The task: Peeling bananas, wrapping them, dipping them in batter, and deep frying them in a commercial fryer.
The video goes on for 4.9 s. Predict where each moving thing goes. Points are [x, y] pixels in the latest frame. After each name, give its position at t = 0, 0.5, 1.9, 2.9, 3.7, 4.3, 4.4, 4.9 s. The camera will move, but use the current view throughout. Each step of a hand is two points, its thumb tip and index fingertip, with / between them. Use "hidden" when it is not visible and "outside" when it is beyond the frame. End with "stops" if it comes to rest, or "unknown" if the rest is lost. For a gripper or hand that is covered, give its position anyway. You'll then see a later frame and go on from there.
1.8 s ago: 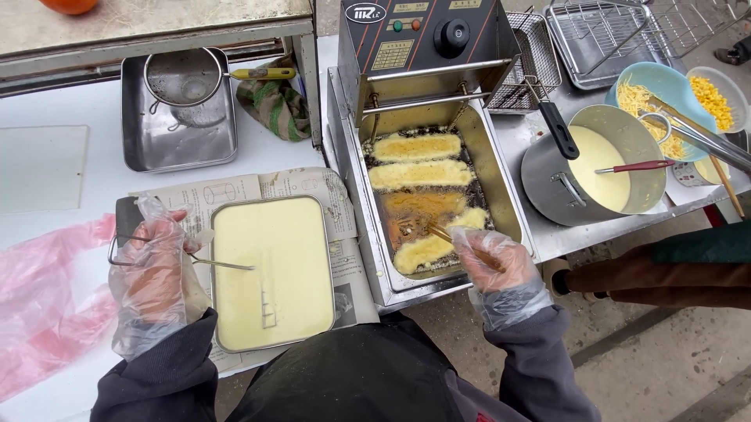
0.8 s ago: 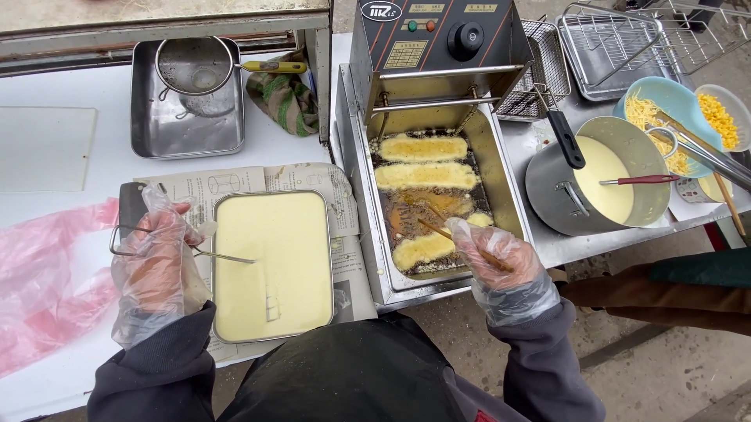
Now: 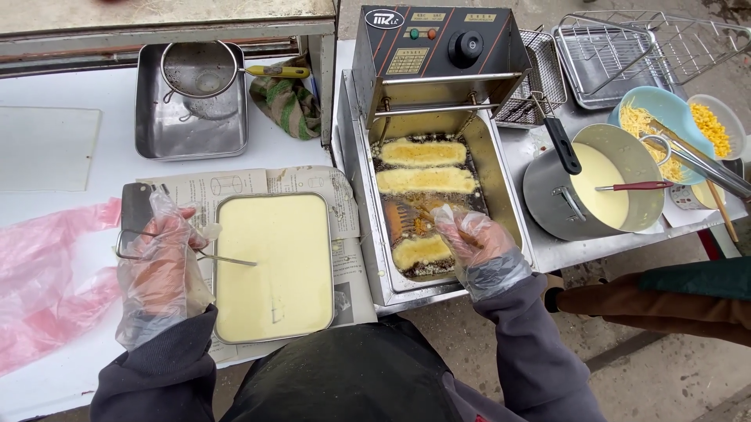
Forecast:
wooden chopsticks: [458, 232] [468, 240] [488, 209] [498, 230] [494, 240] [463, 210] [464, 210] [483, 220]
battered banana fritter: [429, 249] [429, 249] [429, 249] [447, 243] [435, 215] [424, 213] [425, 212] [448, 246]
left hand: [184, 218]/[194, 242] [190, 228]/[193, 220] [184, 218]/[196, 215] [185, 216]/[195, 209] [185, 218]/[194, 213] [185, 221]/[195, 217] stops
right hand: [442, 232]/[438, 219] [480, 252]/[470, 231] [494, 201]/[508, 213] [509, 234]/[498, 215] [506, 242]/[491, 226] [473, 204]/[460, 202] [472, 200]/[468, 204] [489, 200]/[488, 211]

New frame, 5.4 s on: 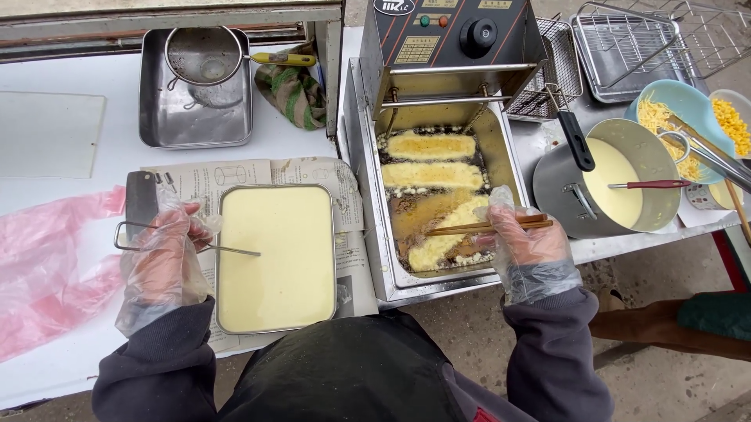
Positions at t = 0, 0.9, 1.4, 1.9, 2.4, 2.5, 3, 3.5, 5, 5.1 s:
wooden chopsticks: [489, 226] [509, 225] [390, 146] [235, 121] [487, 224] [475, 219] [487, 186] [490, 177] [493, 159] [496, 157]
metal wire dipping tool: [188, 243] [187, 250] [184, 279] [178, 273] [182, 261] [183, 260] [190, 267] [188, 269] [199, 260] [195, 254]
battered banana fritter: [432, 176] [432, 176] [432, 176] [432, 176] [432, 176] [432, 176] [439, 191] [455, 194] stops
left hand: [185, 209]/[198, 206] [186, 223]/[197, 213] [165, 256]/[183, 242] [139, 249]/[180, 235] [157, 247]/[183, 223] [155, 250]/[184, 221] [166, 249]/[192, 224] [169, 252]/[191, 231] [191, 238]/[199, 226] [172, 256]/[176, 231]
right hand: [489, 208]/[493, 218] [538, 212]/[511, 214] [441, 172]/[413, 147] [234, 130]/[237, 111] [498, 224]/[492, 212] [483, 237]/[478, 225] [494, 168]/[487, 173] [482, 186]/[484, 168] [519, 156]/[521, 149] [508, 151]/[514, 151]

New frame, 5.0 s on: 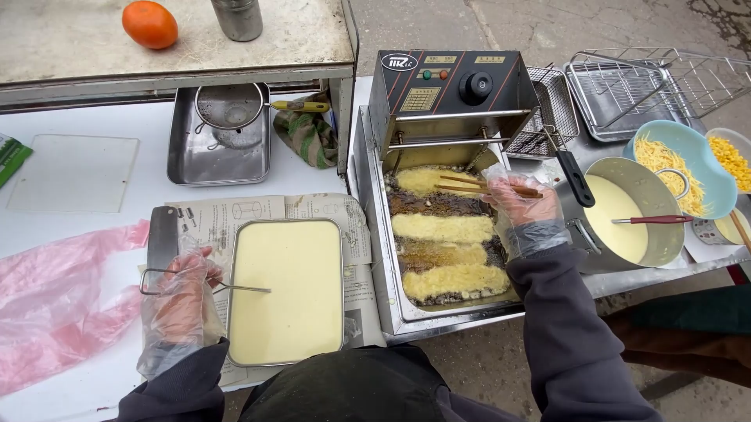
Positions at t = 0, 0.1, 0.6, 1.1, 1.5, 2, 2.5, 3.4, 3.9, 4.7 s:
wooden chopsticks: [487, 188] [489, 185] [495, 226] [481, 238] [468, 225] [488, 212] [488, 237] [492, 279] [511, 245] [495, 274]
metal wire dipping tool: [205, 284] [202, 277] [200, 269] stops
battered banana fritter: [444, 254] [444, 254] [444, 254] [435, 250] [442, 252] [440, 243] [427, 244] [436, 225] stops
battered banana fritter: [455, 281] [455, 281] [455, 281] [455, 281] [455, 281] [455, 281] [455, 281] [455, 281] [448, 267] [438, 252]
left hand: [199, 262]/[208, 251] [180, 279]/[186, 255] [201, 243]/[208, 233] [202, 242]/[211, 237] [203, 245]/[187, 256] [203, 241]/[213, 236] [206, 242]/[216, 238] [206, 238]/[215, 236] [206, 238]/[220, 238] [207, 240]/[219, 242]
right hand: [511, 185]/[513, 178] [499, 180]/[506, 180] [533, 225]/[525, 220] [504, 219]/[500, 215] [463, 199]/[464, 210] [488, 193]/[493, 200] [492, 234]/[493, 215] [521, 273]/[496, 264] [543, 224]/[514, 217] [489, 262]/[496, 266]

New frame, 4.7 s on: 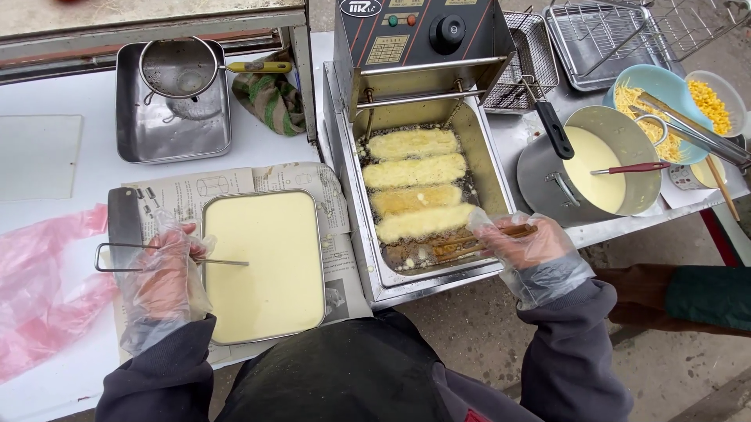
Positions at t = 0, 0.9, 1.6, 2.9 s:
wooden chopsticks: [483, 241] [462, 232] [450, 239] [481, 206]
right hand: [477, 230]/[484, 234] [451, 223]/[451, 224] [464, 219]/[447, 215] [476, 191]/[474, 199]

